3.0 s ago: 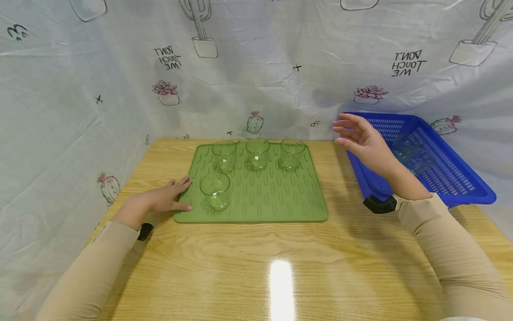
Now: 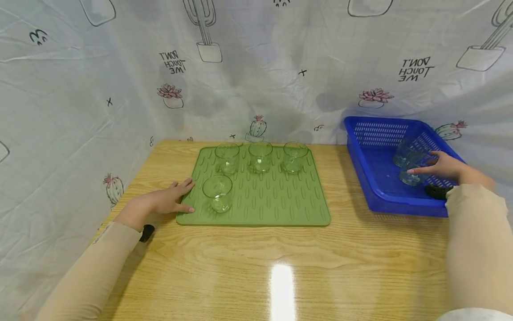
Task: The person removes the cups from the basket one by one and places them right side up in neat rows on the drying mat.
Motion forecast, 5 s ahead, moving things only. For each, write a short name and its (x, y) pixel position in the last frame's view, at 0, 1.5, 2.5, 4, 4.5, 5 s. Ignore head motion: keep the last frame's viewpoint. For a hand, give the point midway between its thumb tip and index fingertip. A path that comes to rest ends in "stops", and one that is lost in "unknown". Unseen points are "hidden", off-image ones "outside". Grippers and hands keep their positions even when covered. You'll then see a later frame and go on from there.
clear glass cup: (417, 169) (413, 164) (410, 149) (366, 145) (340, 149) (317, 155)
right hand: (422, 160) (416, 154) (406, 136) (359, 136) (332, 142) (309, 149)

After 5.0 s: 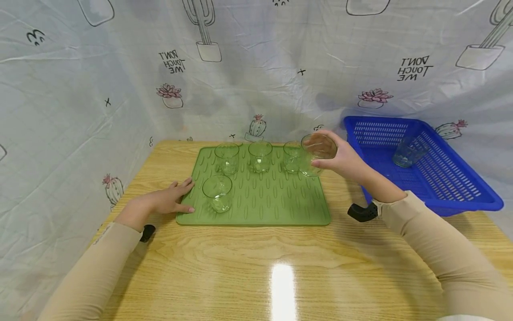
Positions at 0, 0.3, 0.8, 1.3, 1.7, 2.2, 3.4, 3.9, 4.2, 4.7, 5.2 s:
clear glass cup: (316, 154) (302, 161) (283, 171) (269, 184) (264, 192) stops
right hand: (308, 149) (294, 156) (275, 167) (260, 181) (256, 187) (255, 190) (259, 190) (271, 186) (278, 183) (303, 158) (333, 135)

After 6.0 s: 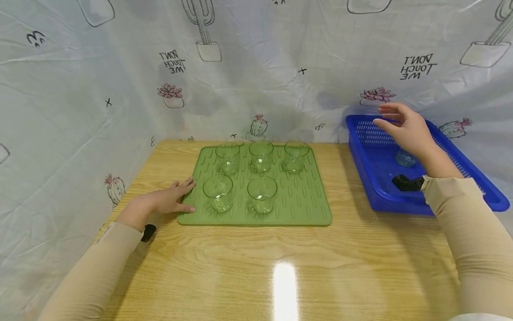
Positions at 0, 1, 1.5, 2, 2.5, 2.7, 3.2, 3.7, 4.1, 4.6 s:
clear glass cup: (408, 157) (408, 157) (408, 157) (408, 157) (406, 152) (405, 152) (402, 148) (403, 140) stops
right hand: (377, 109) (421, 123) (427, 130) (420, 137) (414, 143) (414, 144) (412, 139) (409, 127) (409, 126) (405, 126)

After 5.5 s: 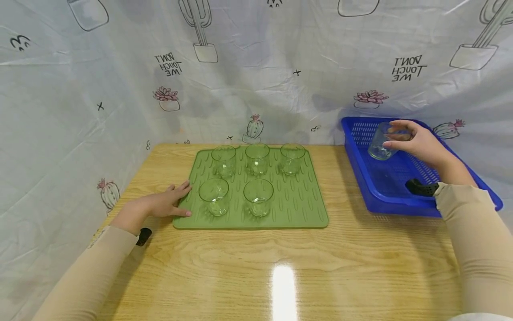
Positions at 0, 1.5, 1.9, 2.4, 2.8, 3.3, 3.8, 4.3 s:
clear glass cup: (387, 141) (357, 147) (343, 150) (328, 158) (315, 166) (305, 182) (302, 192) (298, 195)
right hand: (386, 132) (350, 138) (337, 142) (321, 152) (310, 162) (299, 178) (295, 187) (292, 192)

